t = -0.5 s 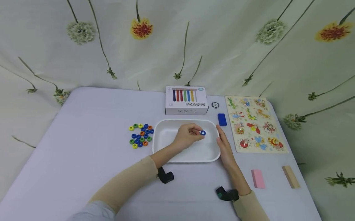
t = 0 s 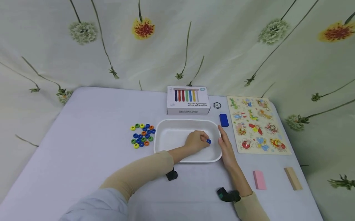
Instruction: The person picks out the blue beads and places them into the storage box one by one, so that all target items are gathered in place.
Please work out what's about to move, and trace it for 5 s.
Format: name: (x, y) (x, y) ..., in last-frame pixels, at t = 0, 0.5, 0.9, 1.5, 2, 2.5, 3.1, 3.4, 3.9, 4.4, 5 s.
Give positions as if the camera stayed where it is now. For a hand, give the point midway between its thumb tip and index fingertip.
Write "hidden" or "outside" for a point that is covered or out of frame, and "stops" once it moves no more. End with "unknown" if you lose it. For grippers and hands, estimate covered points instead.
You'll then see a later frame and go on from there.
blue bead: (135, 136) (135, 136) (135, 136) (135, 136) (136, 133) (191, 130) (204, 138) stops
left hand: (202, 142) (194, 139) (134, 127) (129, 133) (131, 132) (185, 130) (199, 139) (198, 139) (185, 130) (128, 133) (132, 141)

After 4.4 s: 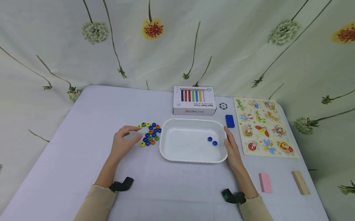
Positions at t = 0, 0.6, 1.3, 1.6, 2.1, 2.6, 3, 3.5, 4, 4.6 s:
blue bead: (145, 140) (145, 140) (154, 126) (197, 133) (209, 141) stops
blue bead: (148, 144) (148, 144) (148, 144) (148, 144) (148, 144) (148, 144) (148, 144) (148, 144) (148, 144) (147, 136)
left hand: (135, 132) (138, 139) (149, 127) (190, 133) (202, 142) (201, 141) (167, 134) (138, 138) (141, 142) (144, 137)

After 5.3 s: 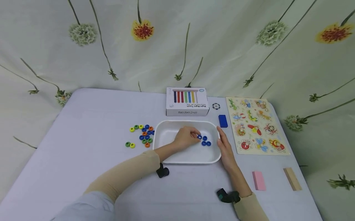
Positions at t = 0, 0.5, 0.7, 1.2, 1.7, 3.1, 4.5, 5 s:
blue bead: (141, 138) (141, 138) (141, 138) (141, 138) (141, 138) (197, 142) stops
left hand: (193, 138) (189, 137) (173, 133) (127, 133) (133, 136) (190, 143) (135, 126) (137, 129)

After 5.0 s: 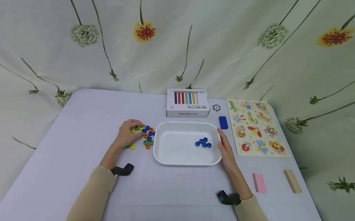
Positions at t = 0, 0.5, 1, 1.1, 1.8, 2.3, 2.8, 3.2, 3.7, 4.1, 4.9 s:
blue bead: (144, 131) (143, 128) (177, 124) (186, 127) (198, 138) stops
blue bead: (148, 128) (148, 128) (148, 128) (148, 128) (148, 128) (148, 128) (148, 128) (148, 128) (146, 128) (167, 123) (197, 143)
left hand: (138, 129) (137, 128) (170, 124) (179, 127) (191, 139) (176, 134) (138, 120) (140, 125) (141, 127) (161, 123) (190, 143)

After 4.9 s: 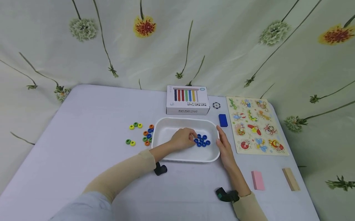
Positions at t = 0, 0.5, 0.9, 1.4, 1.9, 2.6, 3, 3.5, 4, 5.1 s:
blue bead: (150, 131) (150, 131) (150, 131) (150, 131) (149, 125) (192, 129) (194, 136) stops
left hand: (189, 140) (158, 125) (142, 127) (143, 129) (142, 126) (185, 130) (188, 137) (182, 131) (145, 130) (143, 133)

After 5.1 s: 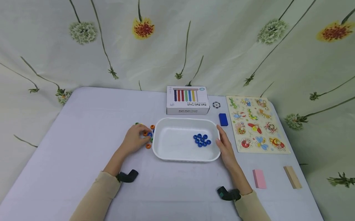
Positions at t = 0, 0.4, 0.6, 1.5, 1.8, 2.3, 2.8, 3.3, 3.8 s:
blue bead: (150, 134) (167, 119) (187, 127) (192, 139) stops
blue bead: hidden hidden hidden hidden hidden (153, 131) (153, 131) (151, 125) (174, 122)
left hand: (144, 134) (161, 121) (181, 128) (186, 137) (157, 117) (147, 126) (148, 130) (146, 125) (169, 123)

